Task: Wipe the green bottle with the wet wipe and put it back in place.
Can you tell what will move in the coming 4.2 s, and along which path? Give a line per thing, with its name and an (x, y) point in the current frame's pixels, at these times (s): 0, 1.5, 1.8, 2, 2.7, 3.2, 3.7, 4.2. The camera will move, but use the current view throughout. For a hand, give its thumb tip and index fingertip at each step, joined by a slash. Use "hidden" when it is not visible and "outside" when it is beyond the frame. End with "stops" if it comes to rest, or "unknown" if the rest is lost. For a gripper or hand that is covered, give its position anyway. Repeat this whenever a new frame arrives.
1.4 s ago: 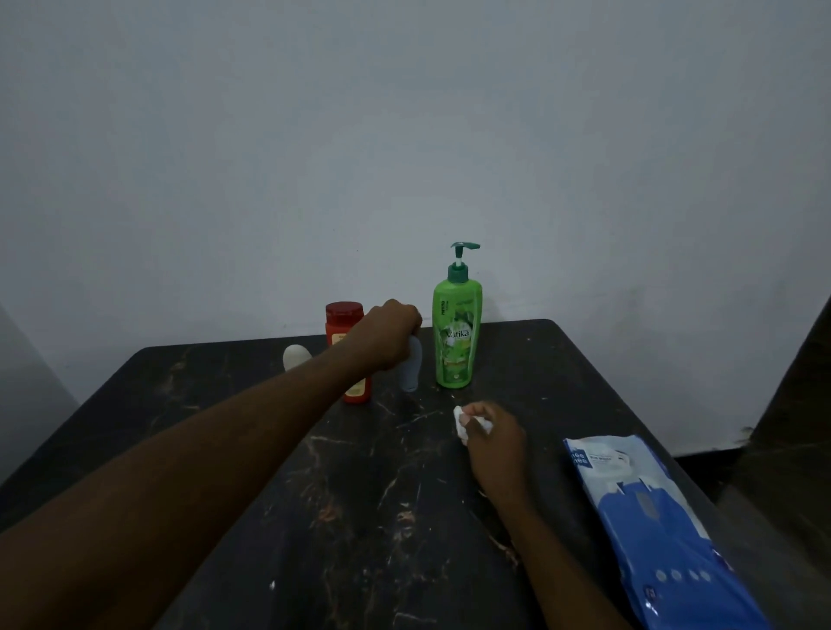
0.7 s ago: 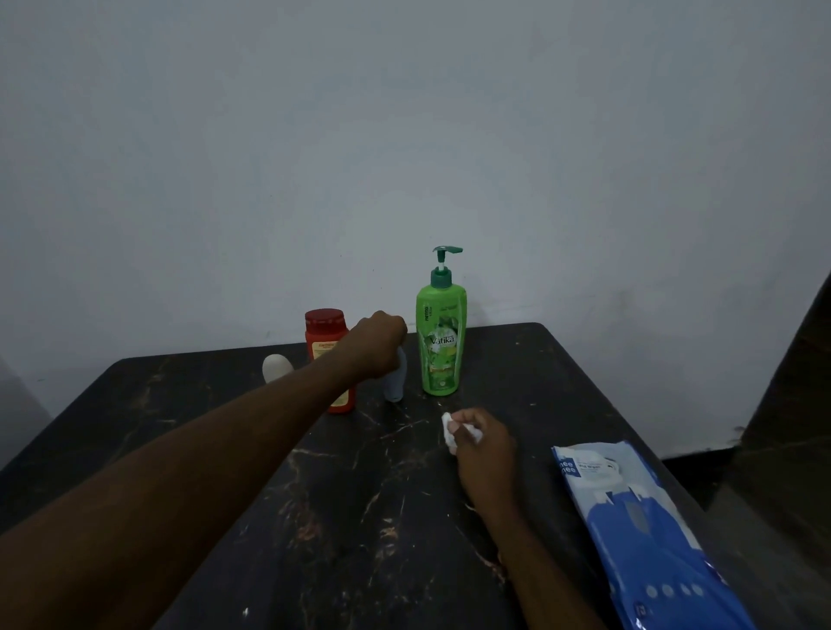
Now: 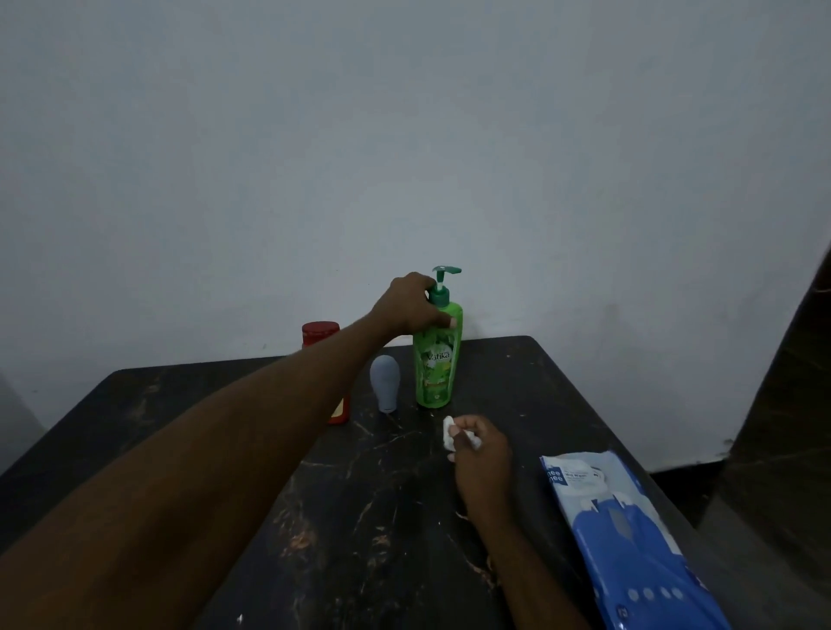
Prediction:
green pump bottle: (438, 351) (362, 597) (359, 602) (361, 604) (363, 596) (367, 594) (366, 596) (370, 590)
crumpled white wet wipe: (452, 434) (465, 560) (460, 565) (455, 579) (460, 590) (451, 599) (421, 615) outside
left hand: (456, 322)/(435, 307) outside/(294, 567) outside/(298, 556) outside/(300, 552) outside/(306, 550) stops
right hand: (454, 429)/(451, 426) (472, 555)/(467, 536) (476, 563)/(472, 561) (472, 584)/(466, 595) (478, 590)/(473, 602) (465, 592)/(456, 602) (420, 622)/(413, 611) outside

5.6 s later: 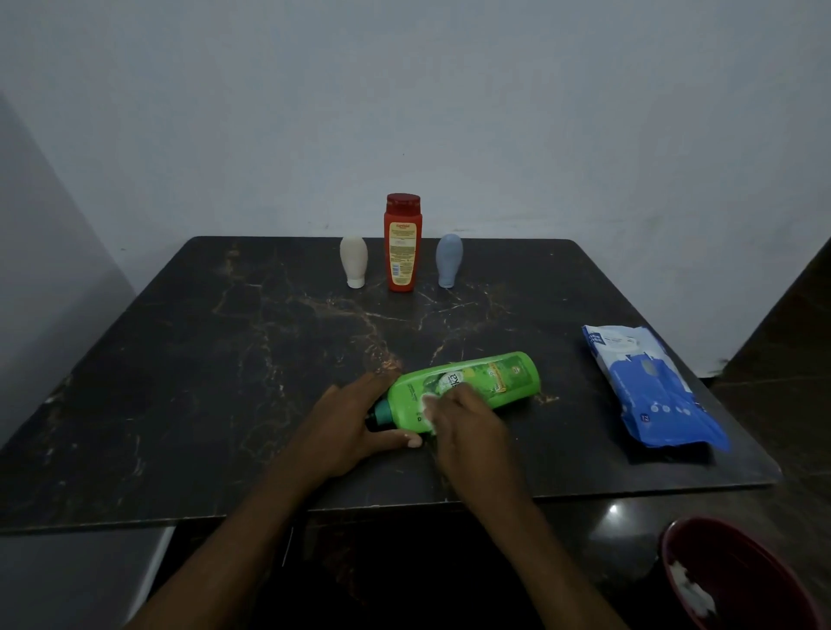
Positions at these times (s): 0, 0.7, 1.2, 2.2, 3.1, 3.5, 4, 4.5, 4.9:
crumpled white wet wipe: (427, 407) (393, 419) (434, 393) (463, 379) (511, 359) (456, 365) (417, 373) (455, 362) (397, 400)
left hand: (418, 438)/(402, 367) (412, 432)/(404, 374) (419, 438)/(403, 370) (418, 440)/(405, 364) (420, 441)/(405, 365) (419, 440)/(404, 363) (418, 438)/(405, 365) (419, 440)/(401, 375) (415, 436)/(393, 404)
right hand: (437, 408)/(431, 407) (401, 425)/(394, 429) (439, 400)/(437, 404) (466, 386)/(467, 380) (507, 374)/(511, 358) (464, 370)/(464, 362) (425, 390)/(417, 375) (465, 371)/(457, 360) (403, 400)/(400, 408)

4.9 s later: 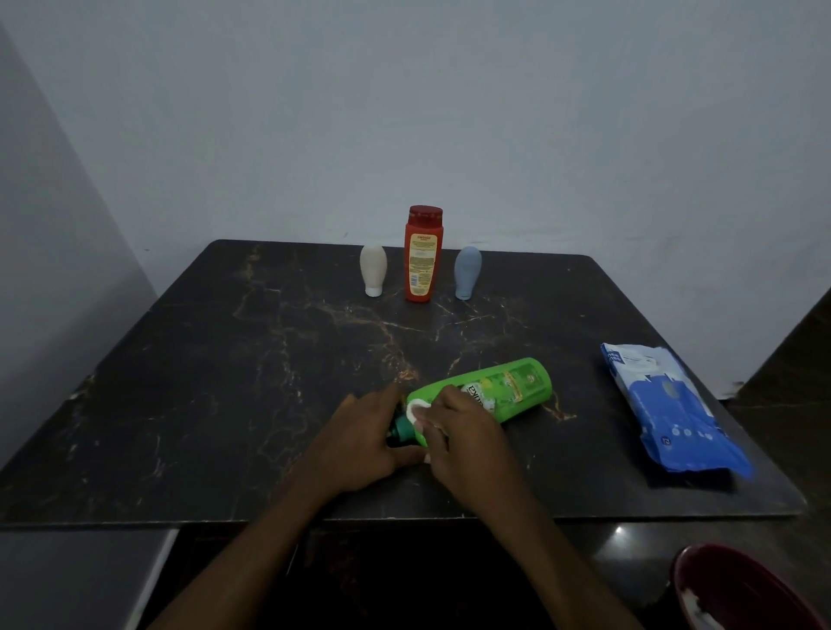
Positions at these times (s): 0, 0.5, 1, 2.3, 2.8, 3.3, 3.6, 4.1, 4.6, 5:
crumpled white wet wipe: (417, 412) (424, 382) (469, 374) (527, 385) (458, 418) (476, 415) (533, 398) (553, 398) (542, 413) (472, 413)
left hand: (432, 448)/(411, 415) (434, 443)/(417, 412) (425, 444)/(415, 410) (393, 437)/(412, 410) (394, 441)/(415, 413) (420, 442)/(425, 409) (421, 441)/(420, 411) (420, 437)/(420, 401) (419, 437)/(420, 404) (413, 440)/(414, 414)
right hand: (423, 412)/(419, 420) (432, 389)/(429, 384) (475, 394)/(465, 367) (537, 389)/(529, 379) (460, 424)/(454, 414) (481, 417)/(478, 427) (539, 399)/(531, 400) (559, 403)/(555, 399) (545, 412)/(548, 413) (475, 415)/(472, 425)

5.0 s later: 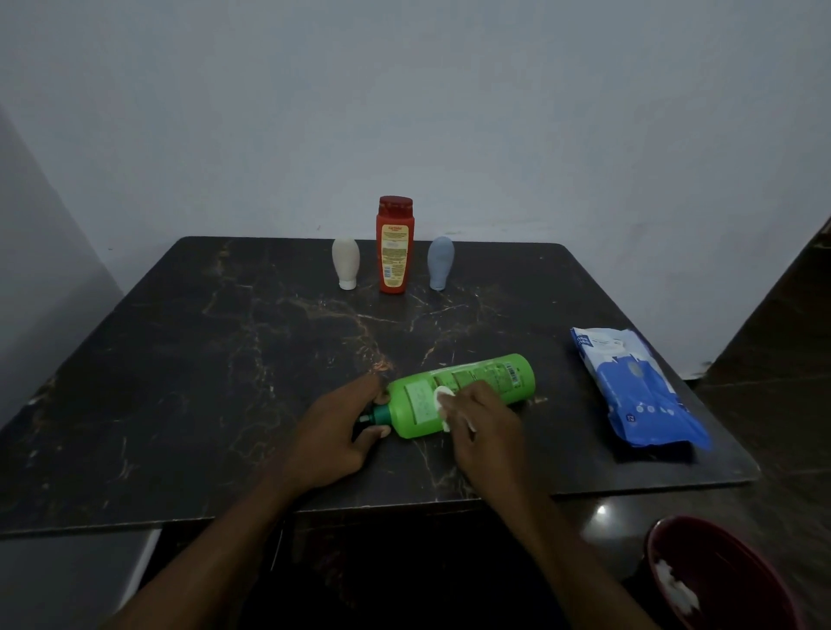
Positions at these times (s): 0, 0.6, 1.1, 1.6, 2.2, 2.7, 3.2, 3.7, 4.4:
crumpled white wet wipe: (444, 400) (401, 399) (390, 383) (502, 363) (499, 358) (444, 365) (432, 365) (496, 350) (483, 346)
left hand: (387, 429)/(387, 404) (386, 429)/(386, 408) (382, 428)/(380, 412) (386, 427)/(381, 411) (384, 429)/(386, 412) (374, 432)/(386, 410) (370, 436)/(384, 408) (373, 433)/(381, 413) (377, 431)/(384, 413)
right hand: (447, 401)/(444, 411) (408, 401)/(408, 416) (397, 396)/(392, 396) (508, 361)/(501, 364) (501, 349)/(498, 362) (449, 362)/(442, 360) (440, 379)/(431, 368) (504, 354)/(499, 353) (485, 350)/(480, 346)

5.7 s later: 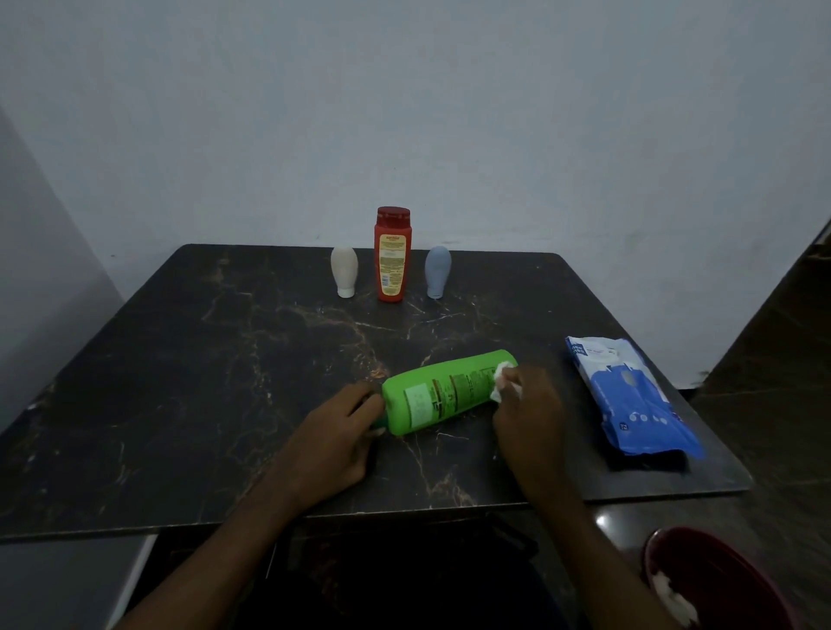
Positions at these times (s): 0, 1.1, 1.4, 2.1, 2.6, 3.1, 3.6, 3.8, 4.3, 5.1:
green pump bottle: (443, 392) (438, 413) (416, 427) (390, 406) (388, 399) (389, 409) (389, 402) (395, 386) (393, 389) (350, 391)
crumpled white wet wipe: (501, 379) (486, 395) (460, 431) (485, 381) (456, 381) (471, 392) (464, 394) (467, 391) (469, 358) (461, 378)
left hand: (376, 429)/(382, 412) (368, 397)/(358, 353) (366, 366)/(362, 382) (429, 426)/(395, 372) (428, 420)/(406, 351) (417, 433)/(402, 386) (421, 430)/(408, 373) (433, 406)/(406, 348) (437, 417)/(404, 361) (393, 412)/(340, 373)
right hand: (509, 390)/(502, 378) (495, 395)/(487, 396) (457, 421)/(461, 437) (487, 383)/(485, 364) (458, 389)/(449, 369) (463, 378)/(475, 388) (474, 393)/(468, 385) (473, 400)/(466, 395) (466, 376)/(458, 353) (468, 376)/(468, 367)

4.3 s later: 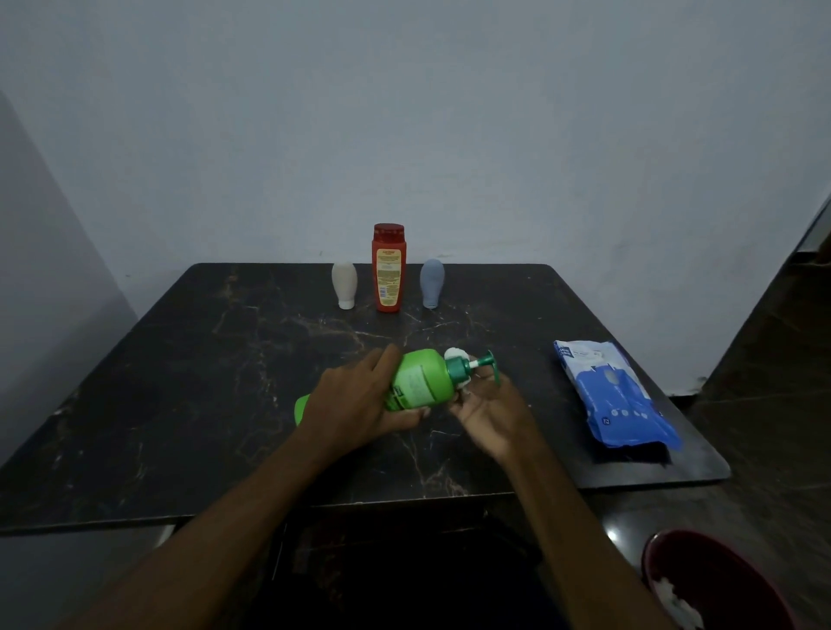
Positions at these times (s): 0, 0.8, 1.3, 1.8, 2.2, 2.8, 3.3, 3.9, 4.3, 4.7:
green pump bottle: (388, 387) (349, 388) (346, 381) (350, 382) (347, 379) (354, 385) (351, 382) (360, 370) (333, 373) (263, 375)
crumpled white wet wipe: (457, 357) (444, 368) (457, 386) (457, 361) (447, 367) (444, 349) (445, 341) (392, 341) (366, 342) (345, 342)
left hand: (429, 411)/(398, 361) (387, 406)/(340, 373) (384, 398)/(333, 367) (386, 401)/(338, 369) (384, 399)/(337, 366) (387, 411)/(347, 373) (387, 406)/(344, 370) (398, 370)/(366, 336) (364, 356)/(343, 322) (255, 336)/(258, 336)
right hand: (454, 373)/(448, 354) (451, 367)/(450, 359) (458, 380)/(456, 377) (461, 360)/(460, 354) (448, 359)/(448, 359) (445, 346)/(435, 358) (444, 342)/(437, 353) (468, 291)/(449, 290) (421, 317)/(410, 319) (355, 361)/(358, 345)

